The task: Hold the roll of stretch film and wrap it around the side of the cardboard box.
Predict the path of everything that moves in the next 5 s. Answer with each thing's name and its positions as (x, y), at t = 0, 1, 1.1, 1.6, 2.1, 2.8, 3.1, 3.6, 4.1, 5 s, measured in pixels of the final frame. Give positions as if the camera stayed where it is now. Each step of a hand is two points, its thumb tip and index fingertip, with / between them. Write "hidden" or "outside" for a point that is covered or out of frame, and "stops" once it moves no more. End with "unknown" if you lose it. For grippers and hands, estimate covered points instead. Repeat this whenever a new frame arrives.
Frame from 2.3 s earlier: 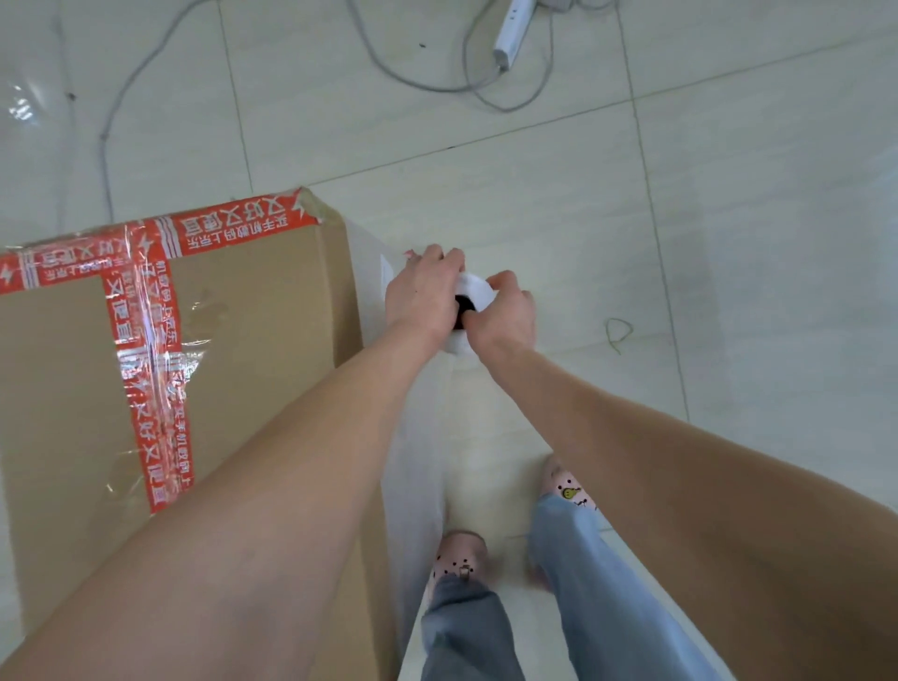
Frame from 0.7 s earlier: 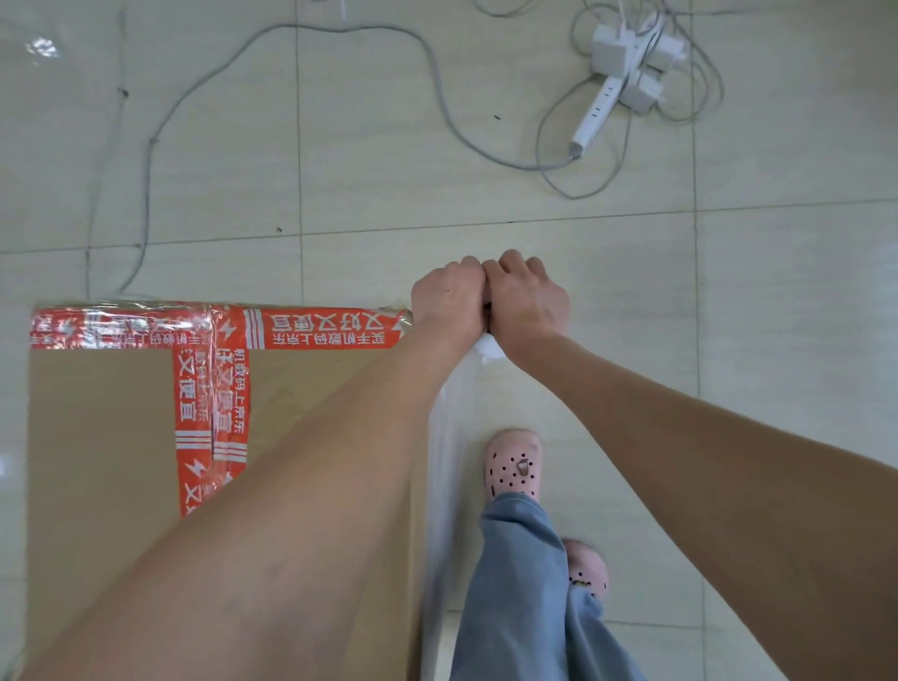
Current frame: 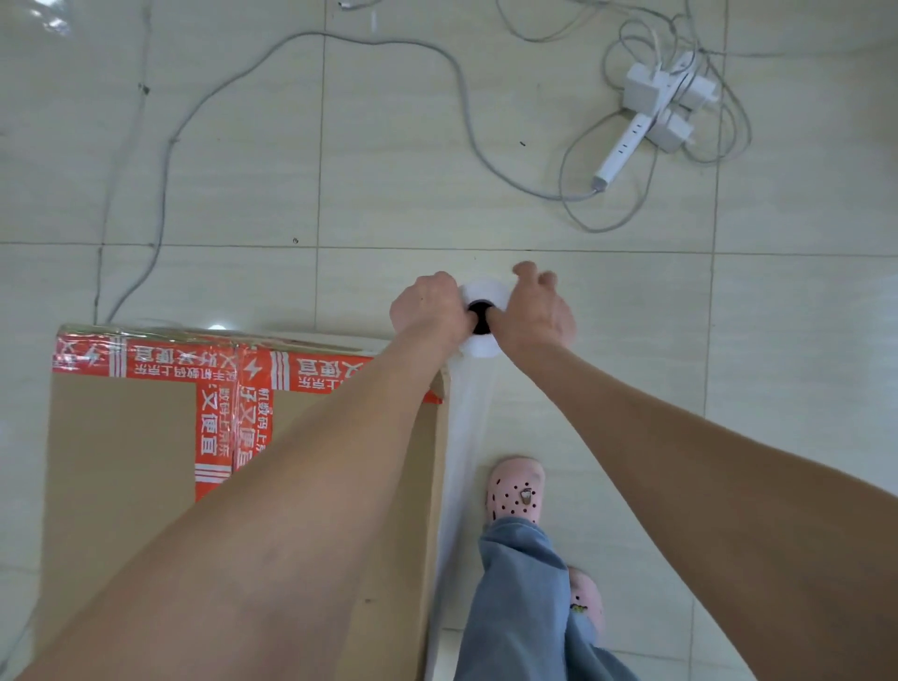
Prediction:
white roll of stretch film: (481, 317) (417, 293) (420, 287) (372, 273) (325, 259) (275, 252) (281, 255) (234, 246) (222, 244) (161, 252)
left hand: (465, 310)/(449, 303) (394, 279)/(382, 255) (395, 269)/(391, 252) (346, 270)/(334, 251) (307, 262)/(284, 267) (254, 263)/(241, 268) (254, 248)/(242, 232) (210, 251)/(195, 257) (191, 246)/(184, 243) (141, 262)/(129, 271)
right hand: (501, 312)/(516, 274) (421, 285)/(431, 260) (425, 277)/(427, 253) (369, 263)/(377, 239) (333, 239)/(329, 217) (270, 230)/(258, 215) (267, 241)/(269, 228) (235, 233)/(235, 207) (214, 231)/(207, 224) (148, 231)/(132, 225)

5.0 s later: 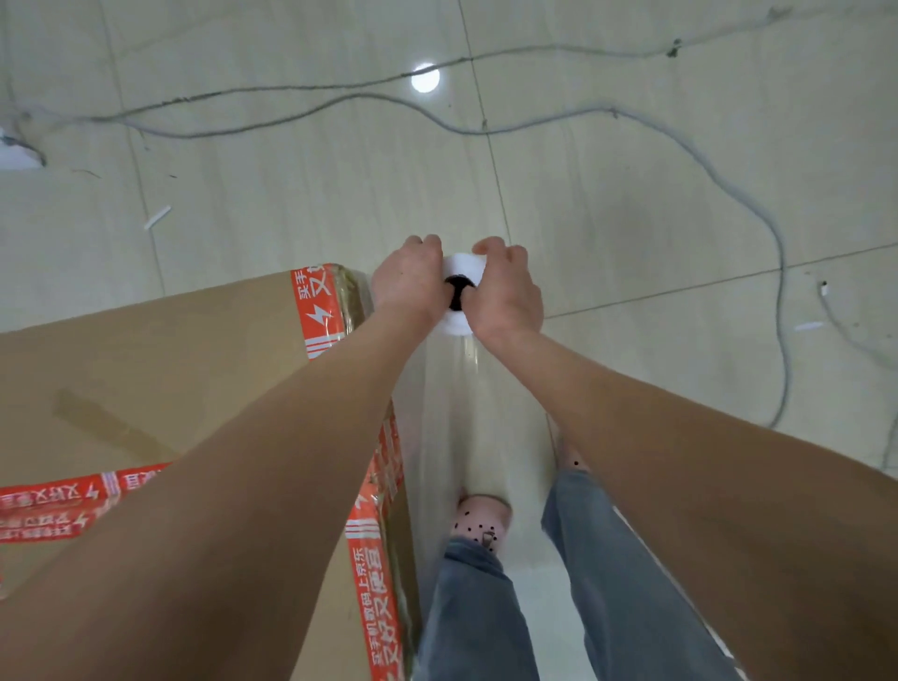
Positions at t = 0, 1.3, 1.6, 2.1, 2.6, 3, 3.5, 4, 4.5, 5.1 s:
white roll of stretch film: (459, 293) (432, 227) (397, 217) (368, 198) (351, 181) (330, 160) (337, 114) (343, 105) (357, 84) (350, 64)
left hand: (442, 276)/(429, 258) (405, 207)/(389, 197) (366, 200)/(344, 200) (335, 183)/(320, 183) (307, 158)/(301, 157) (284, 135)/(276, 139) (293, 81)/(281, 95) (295, 72)/(297, 77) (303, 45)/(305, 39) (306, 7)/(291, 26)
right hand: (477, 284)/(481, 248) (437, 191)/(422, 167) (385, 199)/(420, 174) (358, 155)/(345, 137) (330, 135)/(323, 132) (299, 135)/(320, 116) (304, 43)/(289, 33) (310, 41)/(295, 52) (330, 23)/(337, 27) (321, 22)/(343, 4)

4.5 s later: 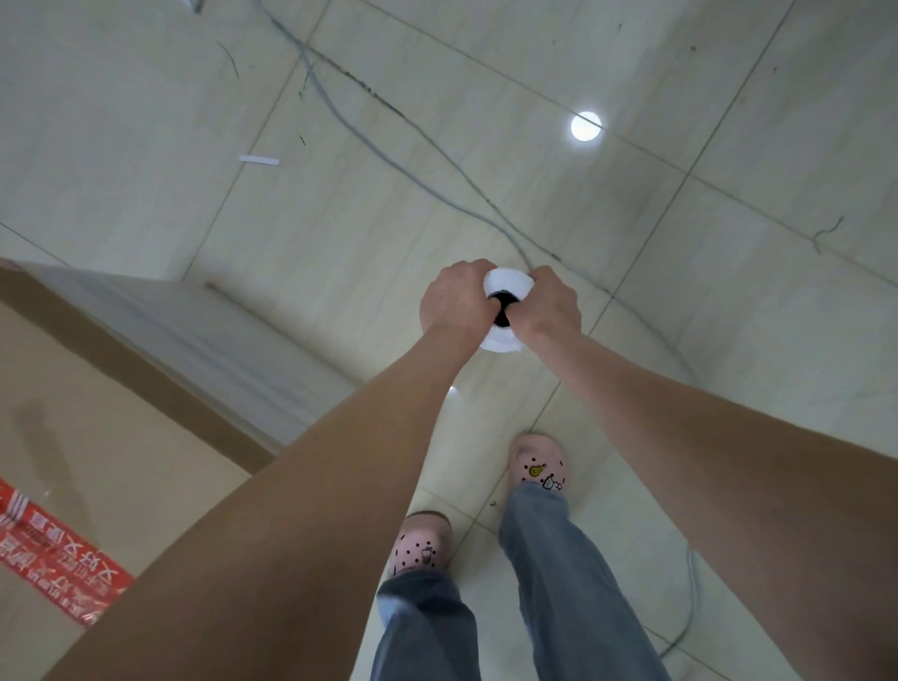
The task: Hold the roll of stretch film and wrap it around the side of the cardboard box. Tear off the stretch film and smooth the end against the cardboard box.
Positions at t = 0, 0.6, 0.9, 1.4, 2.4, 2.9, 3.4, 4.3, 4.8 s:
white roll of stretch film: (505, 309) (513, 290) (513, 284) (512, 281) (510, 290) stops
left hand: (485, 296)/(492, 277) (514, 278)/(491, 259) (514, 276)/(488, 262) (509, 273)/(496, 262) (467, 365)/(470, 360) (464, 358)/(464, 366) (467, 342)/(458, 335) (461, 346)/(464, 342) (440, 366)/(451, 369)
right hand: (521, 297)/(526, 289) (515, 289)/(547, 273) (533, 270)/(538, 246) (524, 273)/(537, 250) (527, 380)/(525, 354) (482, 338)/(460, 319) (475, 323)/(472, 320) (479, 331)/(479, 331) (475, 353)/(472, 345)

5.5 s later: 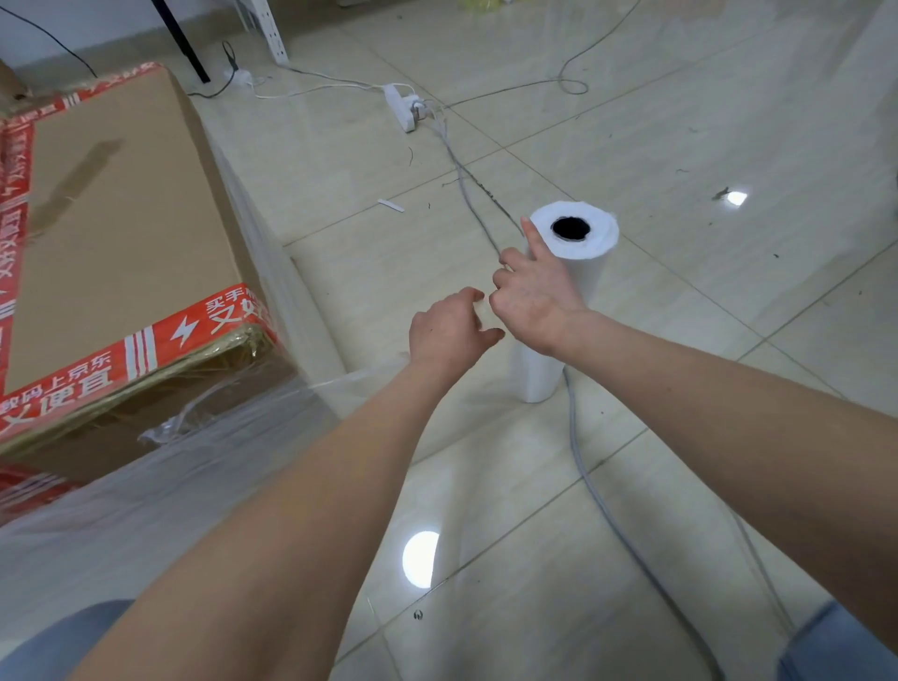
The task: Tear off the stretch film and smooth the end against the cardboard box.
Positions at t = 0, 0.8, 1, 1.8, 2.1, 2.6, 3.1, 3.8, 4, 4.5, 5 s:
left hand: (498, 325)/(480, 298) (447, 318)/(457, 323) (472, 323)/(471, 322) (489, 340)/(477, 349) (482, 339)/(481, 356) (457, 344)/(466, 353) (450, 336)/(462, 330) (487, 359)/(478, 376) (479, 359)/(483, 369) (476, 355)/(479, 344) (493, 376)/(498, 389)
right hand: (513, 310)/(516, 309) (518, 328)/(511, 333) (519, 327)/(513, 322) (500, 336)/(495, 337) (512, 344)/(498, 341) (524, 362)/(508, 363) (526, 381)/(517, 379) (517, 358)/(504, 348) (511, 360)/(498, 354) (520, 372)/(519, 365) (527, 376)/(516, 366)

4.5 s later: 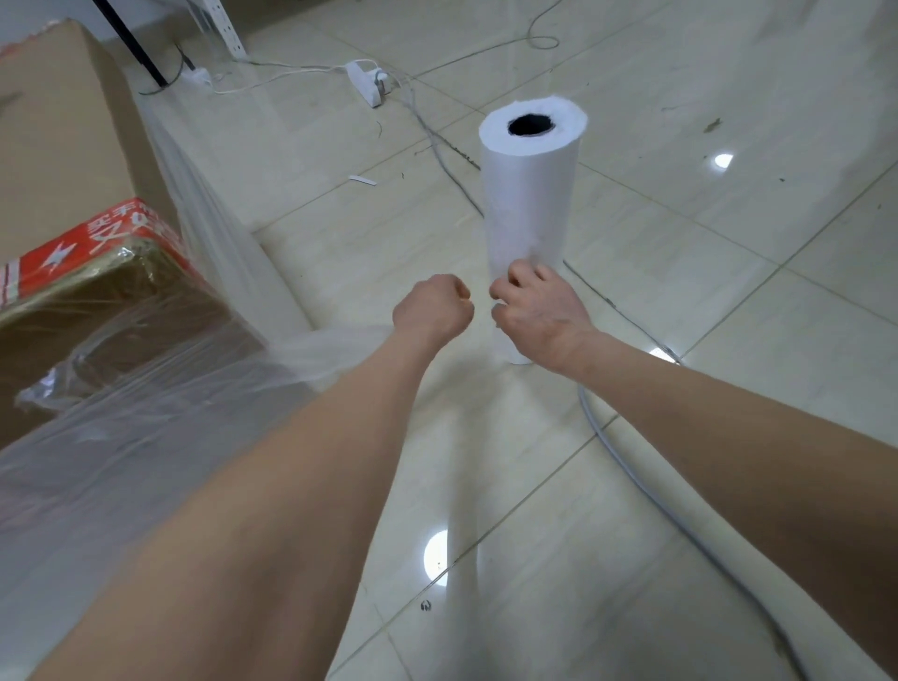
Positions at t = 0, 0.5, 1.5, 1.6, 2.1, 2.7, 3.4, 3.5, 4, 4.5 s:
left hand: (459, 304)/(463, 294) (482, 327)/(489, 340) (436, 310)/(431, 322) (424, 314)/(424, 324) (484, 359)/(481, 354) (490, 356)/(485, 362) (370, 292)/(377, 269) (442, 285)/(452, 267) (500, 352)/(491, 365) (453, 343)/(456, 338)
right hand: (512, 317)/(510, 311) (519, 319)/(506, 312) (549, 364)/(537, 366) (554, 368)/(542, 365) (513, 335)/(501, 328) (504, 344)/(494, 344) (511, 349)/(508, 345) (504, 346)/(506, 340) (513, 348)/(505, 348) (510, 350)/(503, 349)

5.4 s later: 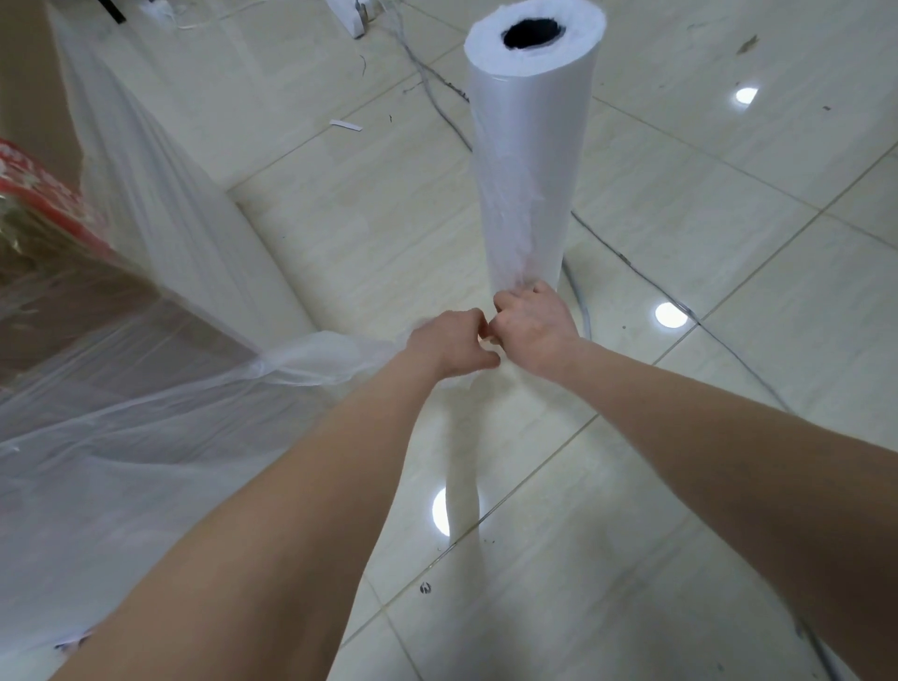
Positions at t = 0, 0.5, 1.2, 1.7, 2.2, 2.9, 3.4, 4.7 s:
white roll of stretch film: (529, 161) (529, 161) (529, 161) (532, 175) (545, 133) outside outside outside
left hand: (490, 349)/(482, 337) (428, 301)/(421, 311) (456, 301)/(437, 247) (466, 138)/(481, 173) (451, 39)/(495, 101) outside outside (282, 222)/(275, 220)
right hand: (492, 323)/(484, 323) (507, 332)/(504, 336) (499, 344)/(477, 317) (515, 222)/(590, 150) (496, 185)/(544, 133) (309, 68)/(344, 38) (337, 16)/(377, 7) (316, 273)/(288, 258)

